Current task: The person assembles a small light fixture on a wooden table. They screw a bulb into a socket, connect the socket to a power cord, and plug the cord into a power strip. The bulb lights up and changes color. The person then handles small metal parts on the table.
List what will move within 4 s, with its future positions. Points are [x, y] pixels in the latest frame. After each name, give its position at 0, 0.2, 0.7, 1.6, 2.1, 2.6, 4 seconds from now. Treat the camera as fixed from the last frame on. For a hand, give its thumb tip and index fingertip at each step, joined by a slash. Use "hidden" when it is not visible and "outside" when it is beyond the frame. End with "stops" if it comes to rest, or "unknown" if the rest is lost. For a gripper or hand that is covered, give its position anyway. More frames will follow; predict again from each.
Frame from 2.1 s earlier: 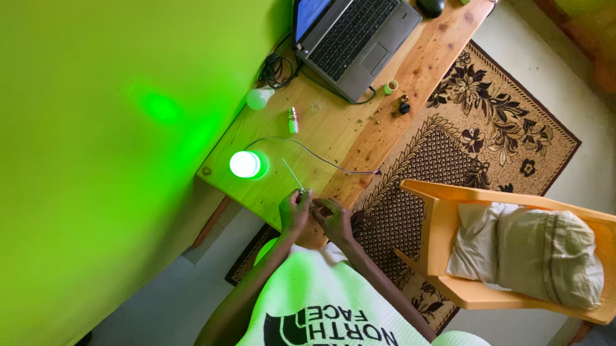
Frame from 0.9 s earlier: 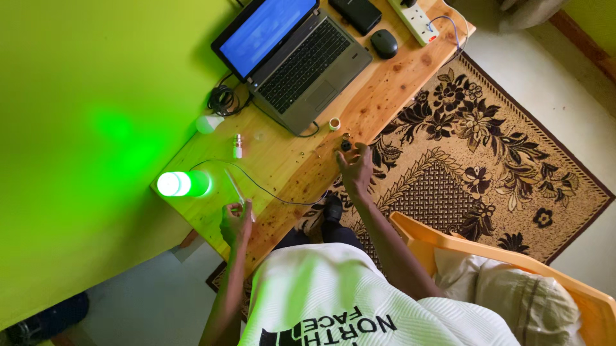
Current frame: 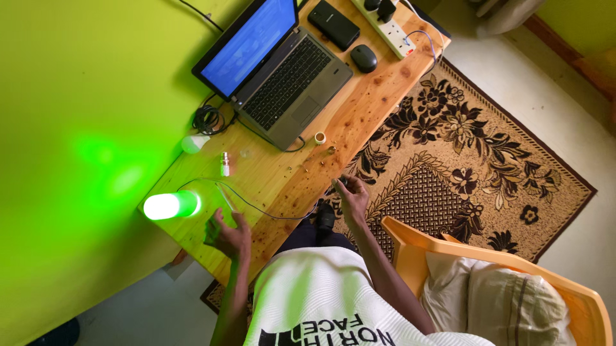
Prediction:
black round socket insert: [343, 181] [342, 184] [334, 189] [323, 184] [320, 185] [312, 186] [314, 187]
left hand: [237, 212]/[222, 210] [261, 200]/[253, 191] [289, 189]/[287, 184] [295, 177]/[294, 174] [286, 179]/[289, 177] [208, 269]/[226, 257] [249, 198]/[248, 199]
right hand: [337, 182]/[343, 176] [338, 185]/[343, 179] [338, 185]/[337, 182] [333, 187]/[329, 177] [333, 185]/[328, 184] [323, 184]/[320, 178] [326, 184]/[323, 179]

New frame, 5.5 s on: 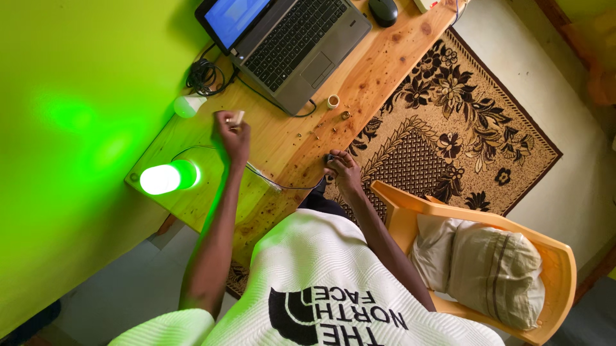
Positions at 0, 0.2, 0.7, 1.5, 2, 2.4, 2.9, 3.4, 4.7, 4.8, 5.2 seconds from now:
black round socket insert: [330, 159] [329, 159] [330, 157] [331, 157] [332, 159] [331, 158] [330, 161] [321, 169] [327, 178] [338, 177] [339, 162]
small white bottle with metallic top: [236, 119] [229, 130] [233, 128] [196, 132] [251, 127] [245, 125] stops
white unlit LED bulb: [189, 106] [189, 106] [189, 106] [189, 106] [189, 106] [189, 106] [201, 114] [250, 154] [259, 123] [223, 120] [200, 114]
left hand: [242, 120]/[234, 115] [216, 125]/[206, 116] [231, 137]/[218, 129] [201, 135]/[190, 126] [251, 133]/[245, 127] [216, 152]/[207, 144] [199, 128]/[186, 101] [244, 164]/[247, 137] [259, 143]/[245, 117] [235, 134]/[210, 113] [211, 126]/[188, 110]
right hand: [332, 161]/[332, 152] [331, 161]/[330, 152] [330, 160]/[330, 150] [332, 161]/[332, 151] [332, 161]/[333, 152] [332, 163]/[334, 152] [330, 163]/[331, 153] [325, 159]/[317, 168] [334, 172]/[326, 170] [341, 174]/[338, 168] [339, 160]/[338, 154]

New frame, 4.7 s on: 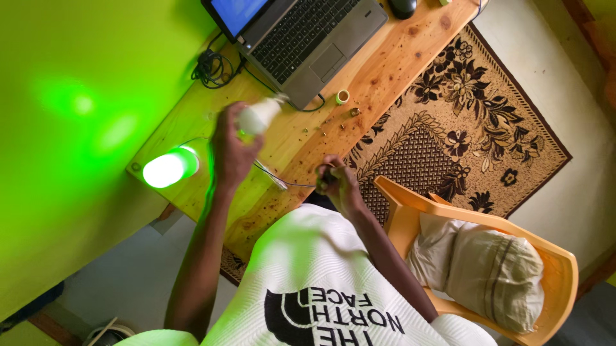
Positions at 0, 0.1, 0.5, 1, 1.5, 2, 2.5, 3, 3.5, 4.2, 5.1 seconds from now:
black round socket insert: [327, 174] [337, 173] [339, 157] [327, 142] [321, 148] [306, 142] [304, 141] [304, 140] hidden hidden [299, 142]
white unlit LED bulb: [259, 115] [221, 111] [196, 103] [198, 95] stops
left hand: [258, 135]/[244, 107] [232, 124]/[207, 102] [208, 115]/[183, 97] [207, 119]/[178, 94] [306, 149]/[302, 140] [313, 147]/[309, 136] [307, 147]/[306, 133] [308, 147]/[303, 128] [320, 135]/[319, 127] [310, 136]/[312, 138] [276, 122]/[274, 120]
right hand: [334, 167]/[326, 165] [341, 169]/[338, 163] [339, 155]/[338, 148] [323, 146]/[331, 137] [320, 151]/[324, 142] [317, 152]/[321, 142] [323, 130]/[328, 126] [329, 133]/[325, 135] [326, 138]/[319, 145] [317, 139]/[311, 146] [338, 129]/[340, 129]

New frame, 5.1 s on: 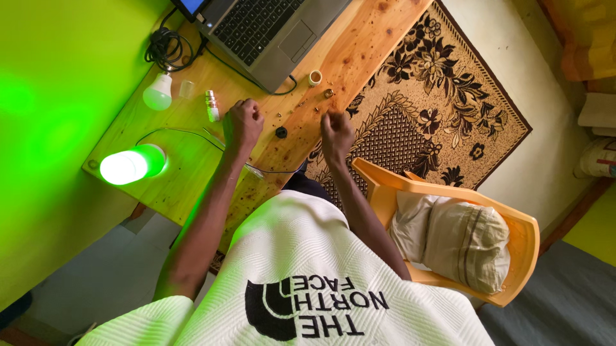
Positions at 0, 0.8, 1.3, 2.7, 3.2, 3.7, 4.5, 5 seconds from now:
black round socket insert: [281, 133] [281, 133] [297, 130] [301, 130] [293, 128] hidden hidden hidden
brass socket collar: [328, 93] [321, 133] [317, 132] [315, 134] [324, 133] [326, 131] [344, 129] [328, 116]
left hand: [257, 111]/[255, 109] [285, 136]/[277, 120] [293, 132]/[300, 123] [305, 139]/[300, 124] [294, 135]/[288, 129] [309, 116]/[308, 113] [331, 91]/[329, 95] [328, 109]/[327, 107]
right hand: [323, 117]/[324, 116] [313, 132]/[320, 127] [316, 137]/[321, 128] [317, 142]/[323, 130] [332, 136]/[331, 130] [338, 134]/[334, 133] [364, 134]/[349, 126] [347, 114]/[334, 115]

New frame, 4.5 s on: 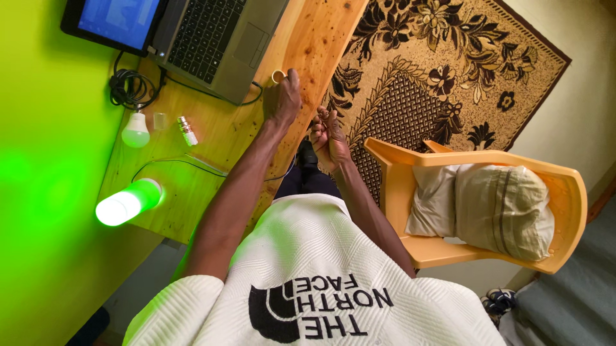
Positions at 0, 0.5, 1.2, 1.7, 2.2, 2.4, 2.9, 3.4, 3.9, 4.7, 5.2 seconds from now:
brass socket collar: [321, 112] [301, 105] [282, 105] [280, 105] [276, 104] [276, 102] [273, 103] [277, 107] stops
left hand: [294, 79]/[293, 83] [287, 103]/[286, 101] [278, 105]/[277, 101] [276, 104]/[273, 98] [269, 111]/[265, 105] [268, 106]/[264, 99] [275, 102]/[271, 97] [275, 103]/[268, 105] [272, 100]/[270, 99] [273, 101]/[270, 104] [274, 102]/[270, 104]
right hand: [337, 113]/[321, 110] [313, 98]/[302, 104] [290, 101]/[277, 108] [285, 107]/[280, 107] [283, 105]/[275, 106] [284, 104]/[275, 104] [283, 106]/[276, 106] stops

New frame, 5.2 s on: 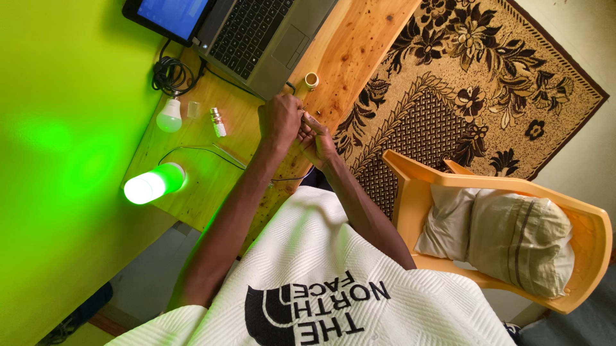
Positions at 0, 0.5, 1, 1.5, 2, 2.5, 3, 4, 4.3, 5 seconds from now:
left hand: [303, 109]/[299, 110] [302, 107]/[301, 107] [303, 109]/[297, 114] [304, 107]/[300, 112] [305, 110]/[300, 111] [301, 110]/[298, 115] [303, 117]/[301, 100] [302, 120]/[299, 104] stops

